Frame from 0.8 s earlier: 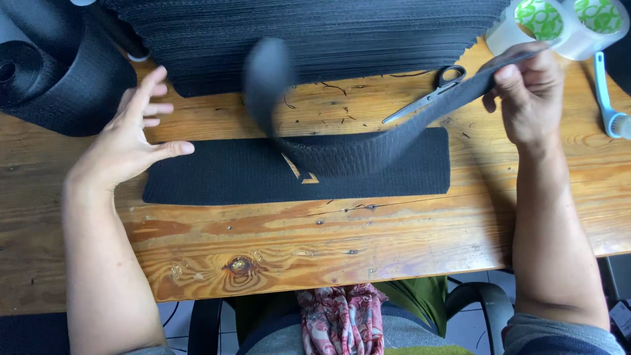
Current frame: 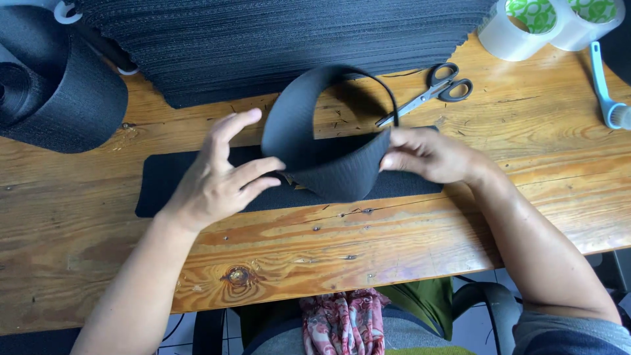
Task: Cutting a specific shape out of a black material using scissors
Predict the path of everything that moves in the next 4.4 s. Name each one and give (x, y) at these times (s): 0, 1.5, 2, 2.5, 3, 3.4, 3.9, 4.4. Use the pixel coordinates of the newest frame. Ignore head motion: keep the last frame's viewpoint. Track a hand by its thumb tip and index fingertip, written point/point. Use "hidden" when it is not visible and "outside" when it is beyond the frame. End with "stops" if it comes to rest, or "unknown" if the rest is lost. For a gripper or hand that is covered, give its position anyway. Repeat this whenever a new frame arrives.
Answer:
plain black fabric strip: (340, 179) (285, 141) (270, 137) (266, 135) (264, 122) (261, 127) (258, 126) (259, 122)
black strip with logo cutout: (290, 185) (290, 185) (290, 185) (304, 174) (303, 161) stops
black-handled scissors: (430, 94) (430, 94) (430, 94) (452, 94) (451, 94) (448, 92) (446, 92) (450, 102)
left hand: (281, 179)/(279, 162) (276, 180)/(278, 140) (259, 166)/(260, 130) (233, 179)/(221, 122) (212, 159)/(216, 123) (239, 169)/(230, 128) (254, 160)/(257, 122) (248, 155)/(257, 128)
right hand: (384, 163)/(378, 167) (412, 120)/(390, 104) (392, 136)/(392, 96) (396, 132)/(403, 93) (384, 134)/(391, 92) (372, 140)/(379, 101) (376, 149)/(374, 102) (370, 150)/(377, 103)

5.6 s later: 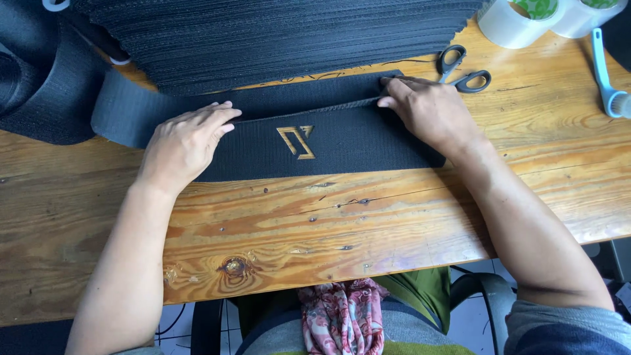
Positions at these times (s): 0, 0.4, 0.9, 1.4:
left hand: (231, 128)/(237, 114) (248, 140)/(261, 121) (246, 131)/(254, 121) (229, 113)/(225, 106)
right hand: (380, 102)/(394, 95) (376, 128)/(385, 103) (369, 112)/(379, 96) (327, 179)/(321, 151)

